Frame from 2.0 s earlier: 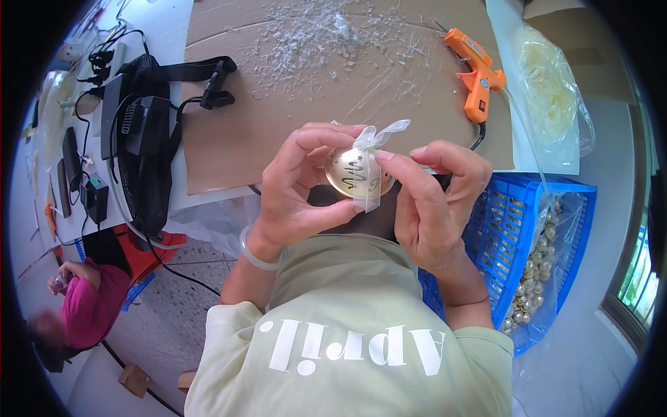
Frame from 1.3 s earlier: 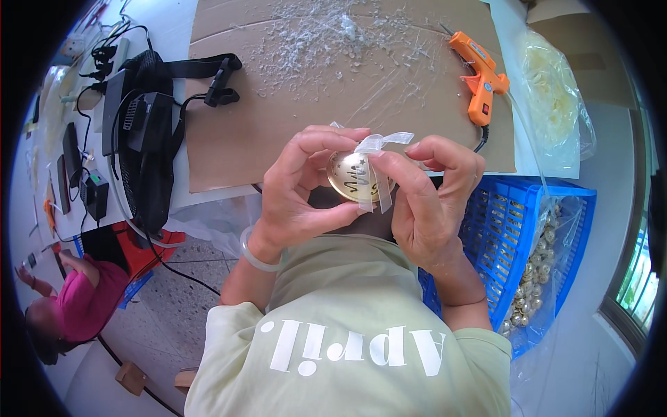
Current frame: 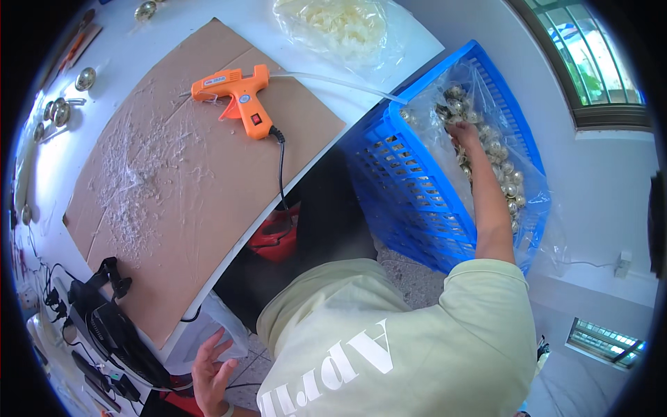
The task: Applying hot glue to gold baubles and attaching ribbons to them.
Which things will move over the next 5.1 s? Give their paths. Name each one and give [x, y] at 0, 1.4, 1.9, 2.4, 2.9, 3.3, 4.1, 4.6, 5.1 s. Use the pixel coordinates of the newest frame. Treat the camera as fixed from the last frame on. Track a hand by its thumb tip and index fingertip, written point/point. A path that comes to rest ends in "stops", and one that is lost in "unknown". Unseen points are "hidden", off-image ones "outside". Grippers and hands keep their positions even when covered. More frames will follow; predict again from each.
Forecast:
gold bauble with black lettering: hidden [200, 255] [207, 263] [203, 265] [193, 262] [201, 268] [221, 281] [209, 290] [207, 291]
left hand: [234, 363]/[220, 337] [225, 259]/[175, 237] [237, 269]/[184, 245] [229, 260]/[181, 248] [214, 262]/[169, 247] [223, 269]/[184, 249] [250, 294]/[209, 264] [241, 302]/[194, 273] [240, 302]/[189, 273]
right hand: [448, 126]/[449, 128] [208, 227]/[193, 210] [197, 222]/[177, 200] [213, 238]/[191, 208] [201, 218]/[164, 158] [196, 214]/[154, 160] [187, 191]/[167, 154] [222, 181]/[207, 150] [190, 232]/[188, 219]

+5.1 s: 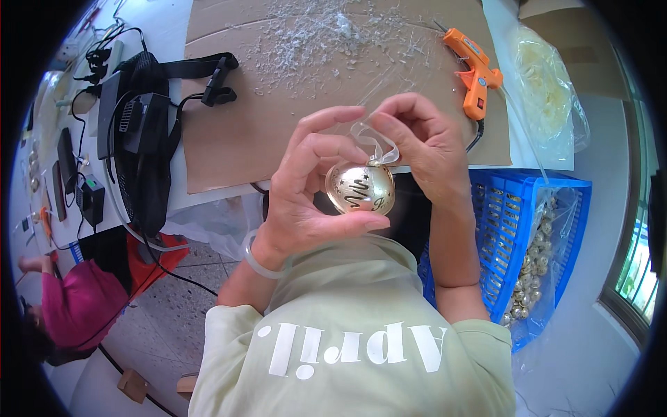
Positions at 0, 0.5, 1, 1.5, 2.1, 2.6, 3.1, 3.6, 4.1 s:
gold bauble with black lettering: [361, 188] [354, 185] [348, 172] [342, 161] [342, 150] [341, 151] [342, 152] [336, 152] [349, 156]
orange hot glue gun: [475, 69] [475, 69] [474, 69] [503, 108] [450, 156] [449, 155] [451, 162] [482, 59] [479, 62]
right hand: [380, 122]/[377, 109] [379, 141]/[379, 127] [466, 87]/[482, 93] [495, 160]/[486, 122] [446, 195]/[447, 158] [444, 192]/[449, 157] [445, 199]/[450, 165] [476, 77]/[476, 77] [534, 105]/[535, 97]

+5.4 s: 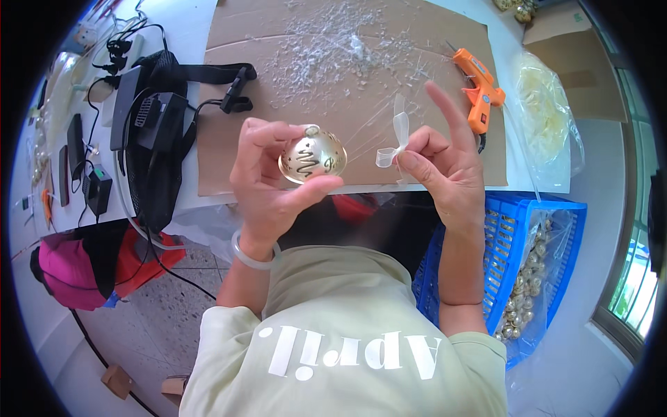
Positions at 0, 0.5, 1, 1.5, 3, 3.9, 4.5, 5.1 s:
gold bauble with black lettering: [313, 157] [319, 159] [329, 162] [344, 174] [344, 173] [344, 174] [344, 181] [251, 241]
sheer white ribbon bow: [397, 149] [397, 159] [403, 183] [357, 160] [358, 153] [359, 156] [359, 161] [255, 224]
left hand: [338, 177]/[298, 133] [345, 178]/[307, 132] [357, 192]/[321, 135] [373, 220]/[339, 146] [373, 217]/[342, 146] [372, 211]/[341, 150] [370, 217]/[340, 158] [270, 267]/[237, 223]
right hand: [408, 157]/[409, 110] [400, 168]/[405, 149] [402, 191]/[414, 182] [367, 170]/[376, 152] [375, 185]/[364, 161] [389, 181]/[368, 163] [391, 184]/[367, 167] [538, 247]/[542, 245]

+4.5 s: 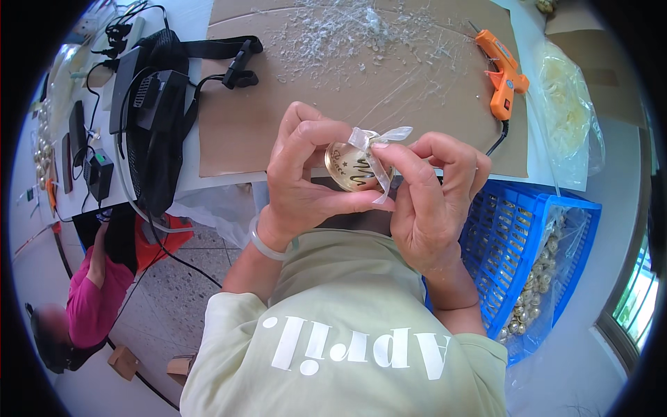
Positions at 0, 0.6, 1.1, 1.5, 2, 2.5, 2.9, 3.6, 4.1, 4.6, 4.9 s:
gold bauble with black lettering: [357, 163] [256, 224] [243, 189] [234, 190] hidden hidden hidden hidden hidden hidden hidden
gold bauble with black lettering: hidden hidden hidden hidden [580, 215] [373, 96] [358, 105] [367, 133] [365, 134] [367, 141] [374, 148]
sheer white ribbon bow: [374, 142] [261, 207] hidden hidden hidden hidden hidden hidden hidden hidden hidden
left hand: [384, 203]/[354, 137] [276, 252]/[242, 206] [253, 194]/[233, 179] [281, 179]/[264, 168] [391, 219]/[405, 176] [382, 116]/[369, 63] [370, 129]/[348, 76] [372, 145]/[371, 96] [387, 163]/[367, 99] [391, 162]/[381, 108] [394, 166]/[381, 121]
right hand: [409, 169]/[383, 149] [551, 243]/[555, 242] [548, 232]/[550, 233] [546, 230]/[547, 230] [574, 229]/[598, 204] [404, 132]/[404, 76] [397, 109]/[395, 94] [452, 116]/[430, 106] [436, 123]/[435, 102] [458, 119]/[462, 89] [456, 112]/[461, 77]

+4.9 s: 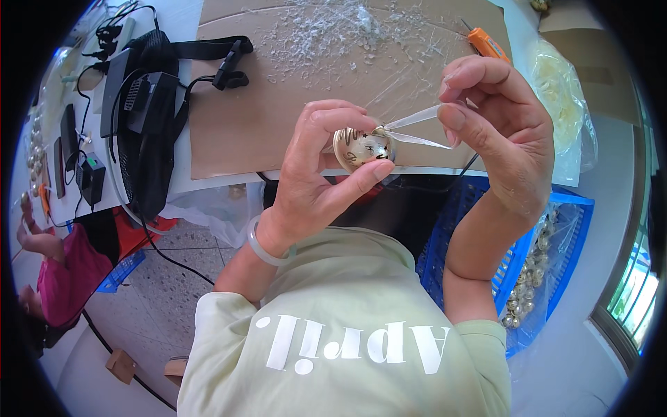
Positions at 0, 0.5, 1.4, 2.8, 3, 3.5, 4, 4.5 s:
gold bauble with black lettering: [364, 148] [376, 170] [368, 164] [347, 133] [347, 133] [348, 135] [348, 139] [341, 139]
orange hot glue gun: [488, 46] [488, 46] [488, 46] [454, 146] [457, 145] [461, 148] [460, 155] [493, 88]
left hand: [384, 165]/[371, 121] [386, 195]/[386, 142] [388, 207]/[370, 137] [369, 163]/[347, 102] [369, 162]/[346, 103] [372, 163]/[349, 106] [373, 168]/[350, 109] [359, 169]/[334, 109]
right hand: [446, 112]/[451, 77] [455, 108]/[449, 64] [453, 85]/[470, 83] [450, 176]/[449, 146] [450, 176]/[452, 146] [452, 181]/[456, 155] [451, 190]/[458, 162] [488, 100]/[476, 89]

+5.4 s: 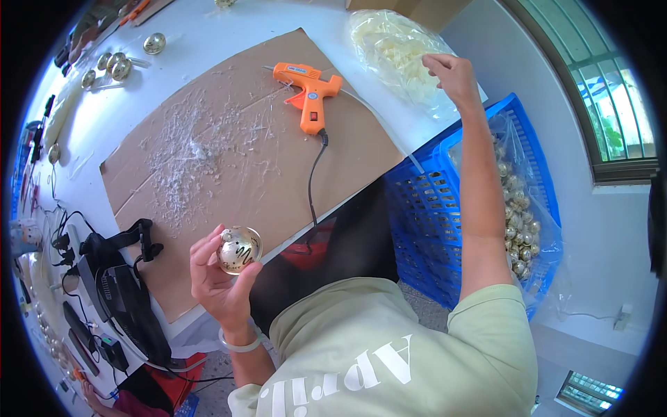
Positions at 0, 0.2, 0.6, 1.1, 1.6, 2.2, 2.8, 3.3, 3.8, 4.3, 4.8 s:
gold bauble with black lettering: [239, 250] [243, 246] [243, 245] [234, 248] [237, 252] [241, 253] [240, 251] [241, 253] [241, 256] [241, 259] [218, 334]
sheer white ribbon bow: hidden [436, 72] [385, 100] [256, 211] [235, 241] [234, 237] [234, 233] [235, 234] [236, 236] [237, 239] [213, 326]
right hand: [425, 63]/[424, 61] [436, 66]/[431, 58] [385, 91]/[377, 89] [264, 208]/[259, 200] [245, 236]/[242, 226] [250, 224]/[242, 219] [268, 241]/[237, 234] [271, 226]/[239, 236] [271, 228]/[240, 237] [399, 158]/[410, 124] [498, 191]/[498, 191]

